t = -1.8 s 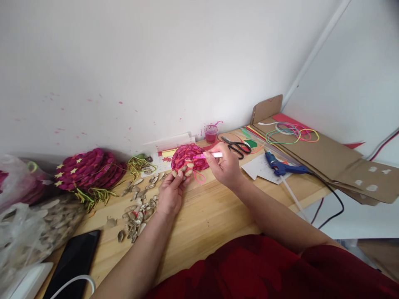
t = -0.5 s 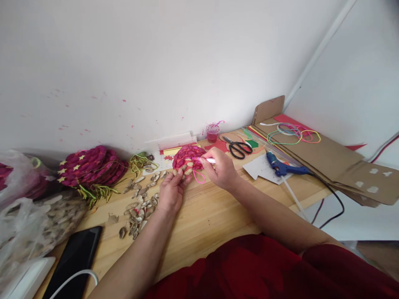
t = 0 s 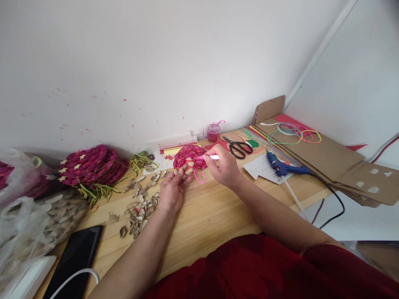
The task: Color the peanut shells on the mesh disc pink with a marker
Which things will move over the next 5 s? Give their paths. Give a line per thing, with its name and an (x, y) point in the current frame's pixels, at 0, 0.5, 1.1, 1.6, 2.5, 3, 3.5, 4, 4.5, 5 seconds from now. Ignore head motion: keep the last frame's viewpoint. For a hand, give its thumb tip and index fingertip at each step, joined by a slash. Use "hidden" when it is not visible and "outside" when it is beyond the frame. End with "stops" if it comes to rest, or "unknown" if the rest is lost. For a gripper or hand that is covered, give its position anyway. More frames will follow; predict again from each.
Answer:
pink and white marker: (207, 158) (206, 159) (208, 158) (206, 158) (202, 161) (218, 144) (217, 124) (218, 123) (221, 129) (201, 159)
right hand: (204, 156)/(207, 160) (203, 157)/(207, 160) (204, 157)/(208, 161) (204, 157)/(207, 160) (200, 161)/(202, 164) (218, 138)/(221, 143) (214, 123)/(216, 124) (214, 122)/(216, 123) (216, 125)/(221, 128) (201, 159)/(202, 159)

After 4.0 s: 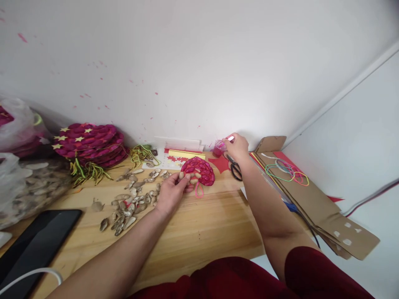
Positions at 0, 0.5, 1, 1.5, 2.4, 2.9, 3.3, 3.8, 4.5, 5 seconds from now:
pink and white marker: (227, 141) (233, 148) (210, 171) (207, 173) (207, 174) (207, 175) (208, 176) (208, 176) (209, 176) (211, 174)
right hand: (223, 139)/(225, 141) (231, 143)/(233, 147) (210, 170)/(211, 170) (206, 172)/(207, 174) (205, 174)/(205, 175) (206, 174)/(206, 176) (206, 175)/(206, 177) (206, 175)/(207, 177) (206, 175)/(208, 178) (210, 173)/(210, 174)

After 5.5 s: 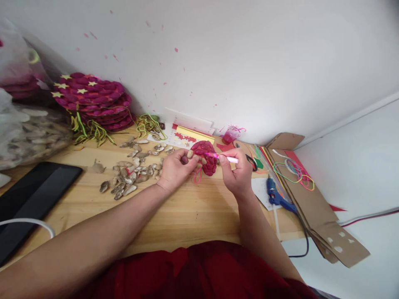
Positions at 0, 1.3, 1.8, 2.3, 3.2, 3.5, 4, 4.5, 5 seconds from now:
pink peanut shell disc with string loop: (204, 157) (203, 157) (204, 156) (203, 155) (204, 156) (203, 156) (205, 158) (208, 155) (205, 149)

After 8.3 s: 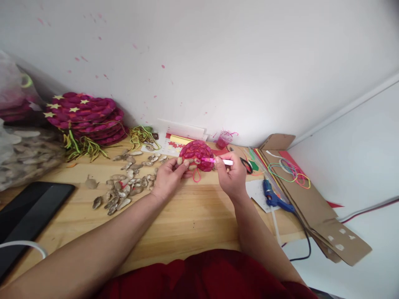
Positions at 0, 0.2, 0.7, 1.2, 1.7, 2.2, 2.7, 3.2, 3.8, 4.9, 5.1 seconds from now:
pink and white marker: (217, 161) (237, 152) (232, 136) (241, 134) (214, 160) (211, 161) (213, 161) (212, 162) stops
right hand: (217, 158)/(219, 162) (239, 147)/(239, 151) (228, 133)/(230, 135) (242, 128)/(244, 133) (216, 156)/(217, 159) (211, 159)/(212, 160) (214, 158)/(215, 162) (212, 159)/(213, 162) (210, 162)/(212, 165) stops

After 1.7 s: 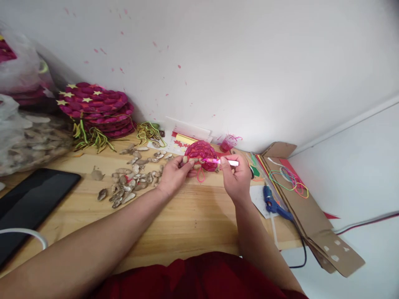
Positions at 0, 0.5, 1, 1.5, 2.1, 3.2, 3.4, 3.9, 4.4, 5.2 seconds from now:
right hand: (223, 158)/(223, 161) (218, 160)/(218, 162) stops

